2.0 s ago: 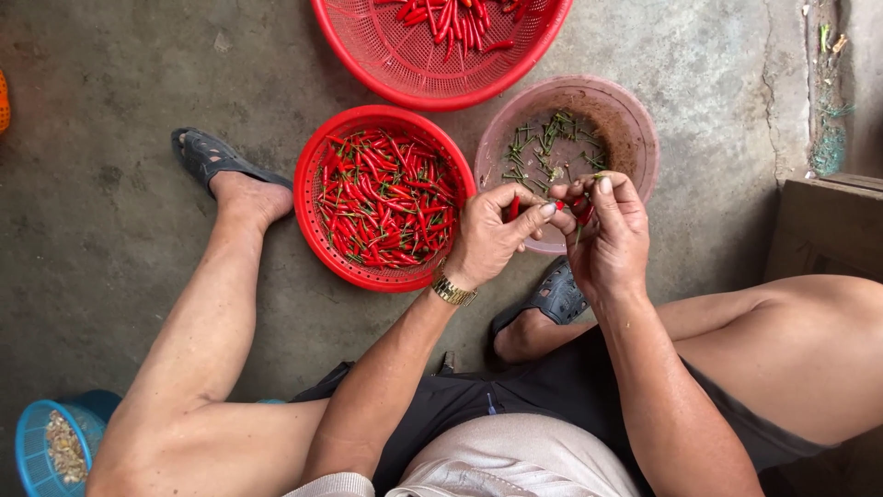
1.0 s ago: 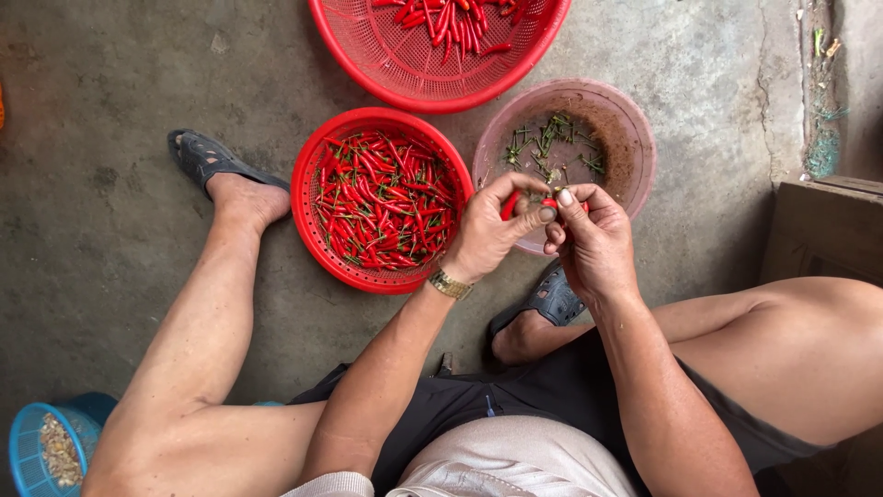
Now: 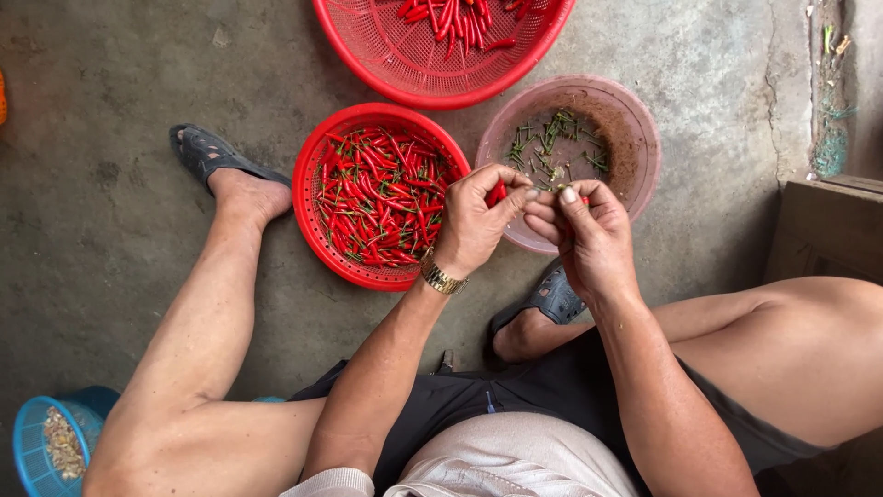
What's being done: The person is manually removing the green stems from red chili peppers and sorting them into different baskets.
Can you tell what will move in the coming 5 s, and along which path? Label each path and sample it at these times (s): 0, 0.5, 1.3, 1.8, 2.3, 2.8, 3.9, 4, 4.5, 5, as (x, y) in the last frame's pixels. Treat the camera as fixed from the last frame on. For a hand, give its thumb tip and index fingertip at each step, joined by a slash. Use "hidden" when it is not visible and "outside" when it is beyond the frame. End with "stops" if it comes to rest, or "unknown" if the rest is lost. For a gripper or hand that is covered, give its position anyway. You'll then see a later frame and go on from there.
bunch of red chili peppers: (541, 197) (558, 205) (514, 186) (507, 119) hidden hidden hidden hidden hidden hidden
left hand: (533, 190)/(527, 185) (543, 202)/(539, 197) (529, 185)/(523, 190) (504, 111)/(507, 115) (553, 196)/(544, 212) (550, 196)/(553, 183) (400, 76)/(370, 21) (343, 100)/(322, 58) (299, 182)/(287, 185) (306, 182)/(285, 187)
right hand: (571, 191)/(571, 193) (625, 175)/(562, 162) (543, 202)/(540, 202) (570, 189)/(566, 190) (601, 176)/(624, 155) (613, 180)/(625, 161) (547, 204)/(555, 188) (529, 214)/(537, 186) (376, 198)/(355, 156) (363, 193)/(353, 149)

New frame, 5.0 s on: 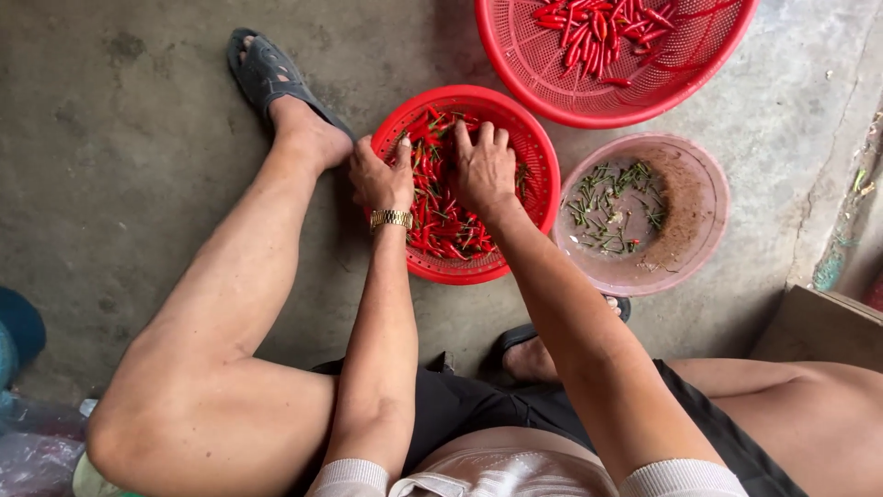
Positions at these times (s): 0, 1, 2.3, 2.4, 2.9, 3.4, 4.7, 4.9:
bunch of red chili peppers: hidden (503, 217) (673, 299) (685, 288) (699, 274) (700, 276) (689, 282) (708, 278)
left hand: (405, 141)/(375, 137) (411, 145)/(376, 135) (688, 229)/(670, 228) (674, 208)/(652, 212) (691, 231)/(660, 231) (678, 214)/(658, 227) (688, 191)/(677, 213) (664, 184)/(660, 208)
right hand: (452, 174)/(463, 126) (489, 224)/(488, 196) (664, 283)/(663, 278) (677, 267)/(675, 267) (691, 250)/(686, 253) (693, 258)/(691, 261) (688, 259)/(681, 260) (717, 249)/(707, 249)

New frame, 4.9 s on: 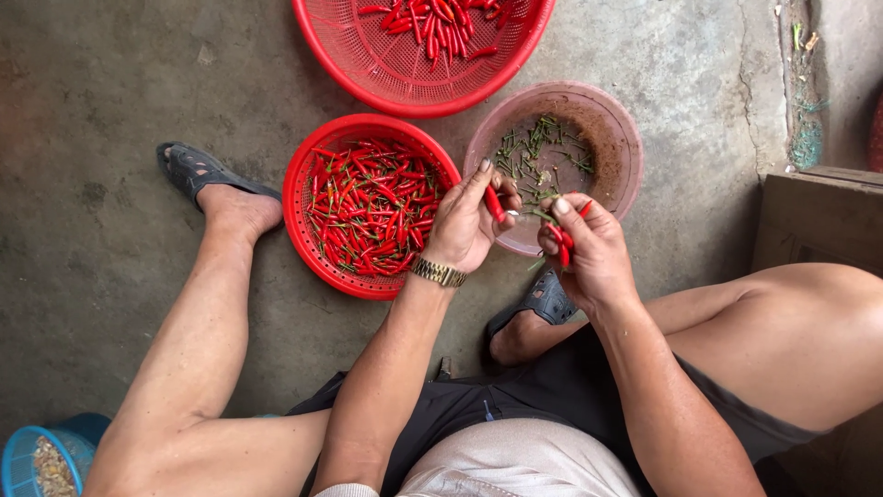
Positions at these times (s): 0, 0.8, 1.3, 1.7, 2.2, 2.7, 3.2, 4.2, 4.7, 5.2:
left hand: (492, 163)/(501, 185) (526, 190)/(521, 194) (513, 151)/(504, 169) (388, 163)/(407, 130) (216, 149)/(260, 120) (553, 254)/(542, 213) (540, 225)/(532, 221) (539, 214)/(539, 207) (522, 193)/(522, 204) (499, 183)/(509, 189)
right hand: (561, 207)/(554, 210) (561, 205)/(558, 209) (551, 211)/(548, 212) (573, 201)/(568, 204) (561, 201)/(556, 205) (565, 204)/(562, 208) (561, 209)/(562, 208) (563, 206)/(559, 205) (556, 209)/(556, 212) (589, 195)/(580, 206)

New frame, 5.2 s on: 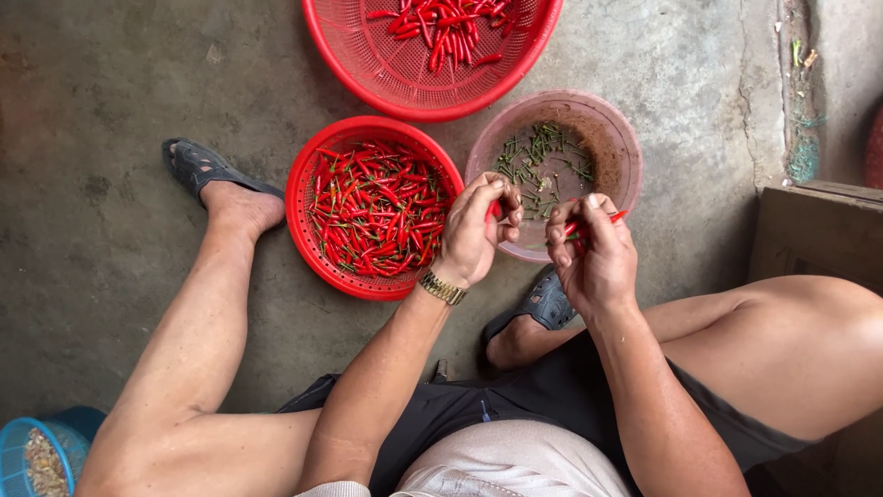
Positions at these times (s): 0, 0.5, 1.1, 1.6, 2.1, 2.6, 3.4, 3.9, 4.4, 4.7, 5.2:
bunch of red chili peppers: (585, 228) (564, 220) (564, 216) (553, 211) (532, 211) (517, 203) (559, 226) (564, 218) (538, 196) (523, 155) hidden
left hand: (506, 182)/(517, 188) (527, 194)/(524, 201) (532, 194)/(539, 186) (508, 183)/(510, 191) (532, 200)/(529, 194) (510, 178)/(518, 193) (551, 210)/(568, 195) (566, 236)/(579, 200) (539, 193)/(544, 187) (514, 149)/(520, 146) (277, 169)/(250, 161)
right hand: (597, 196)/(587, 207) (560, 209)/(560, 206) (560, 209)/(555, 206) (548, 225)/(544, 184) (533, 224)/(529, 205) (538, 226)/(531, 221) (628, 201)/(560, 175) (636, 204)/(586, 181) (556, 212)/(550, 209) (566, 209)/(562, 205) (484, 244)/(482, 212)

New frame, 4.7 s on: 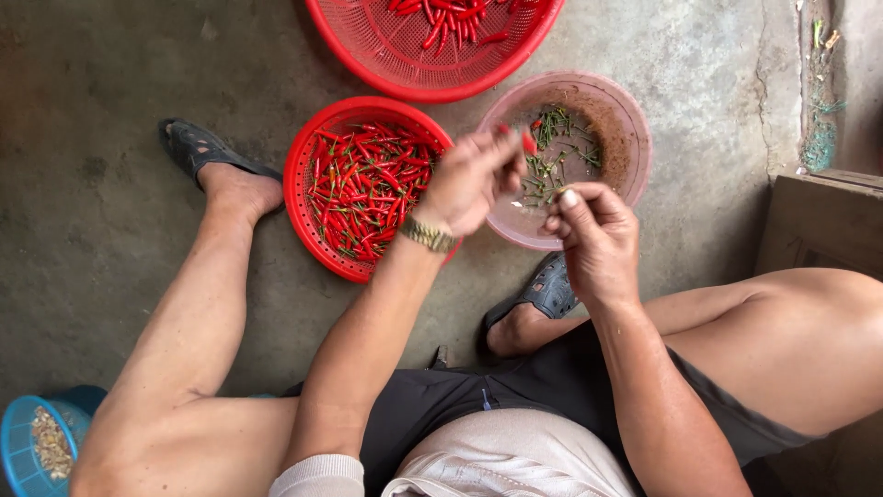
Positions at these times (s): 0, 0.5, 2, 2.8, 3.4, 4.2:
bunch of red chili peppers: hidden hidden (391, 225) (524, 253) (539, 236) (535, 253)
left hand: (516, 135)/(523, 133) (272, 156)/(245, 148) (312, 182)/(273, 177) (509, 214)/(511, 197) (488, 169)/(493, 177) (510, 202)/(503, 203)
right hand: (569, 198)/(565, 194) (485, 234)/(483, 201) (372, 224)/(375, 212) (516, 225)/(509, 231) (550, 203)/(533, 204) (517, 228)/(513, 234)

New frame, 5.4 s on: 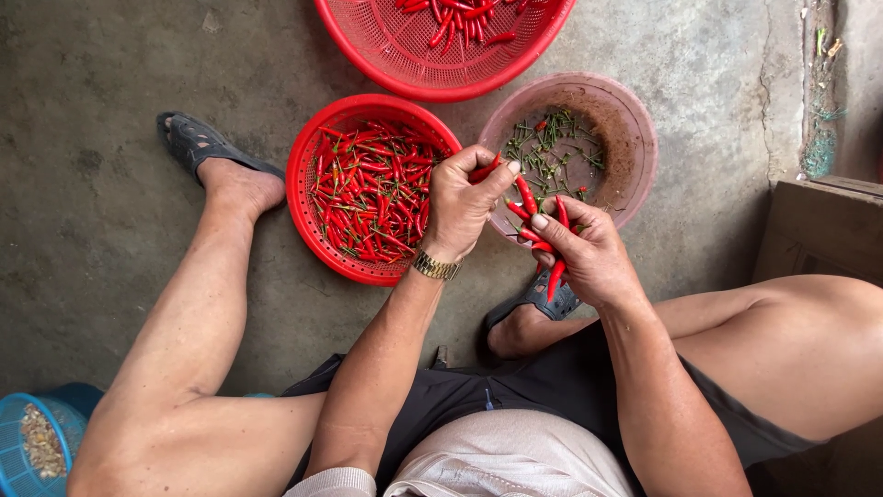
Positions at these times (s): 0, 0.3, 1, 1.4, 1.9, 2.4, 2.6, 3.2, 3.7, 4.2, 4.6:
bunch of red chili peppers: (546, 237) (546, 236) (568, 221) (569, 216) (564, 227) (572, 222) (572, 221) (575, 225) (560, 235) (573, 225) (570, 229)
left hand: (513, 165)/(505, 174) (511, 159)/(502, 169) (556, 163)/(556, 155) (537, 173)/(540, 177) (534, 148)/(541, 154) (546, 182)/(544, 179) (538, 176)/(539, 171) (519, 159)/(525, 166) (534, 175)/(525, 181) (506, 160)/(509, 170) (545, 182)/(539, 187)
right hand: (536, 212)/(538, 225) (540, 211)/(544, 226) (570, 191)/(570, 202) (566, 193)/(568, 199) (560, 195)/(560, 204) (568, 190)/(568, 193) (567, 193)/(569, 190) (566, 194)/(565, 197) (544, 204)/(543, 209) (574, 187)/(567, 189) (568, 189)/(561, 199)

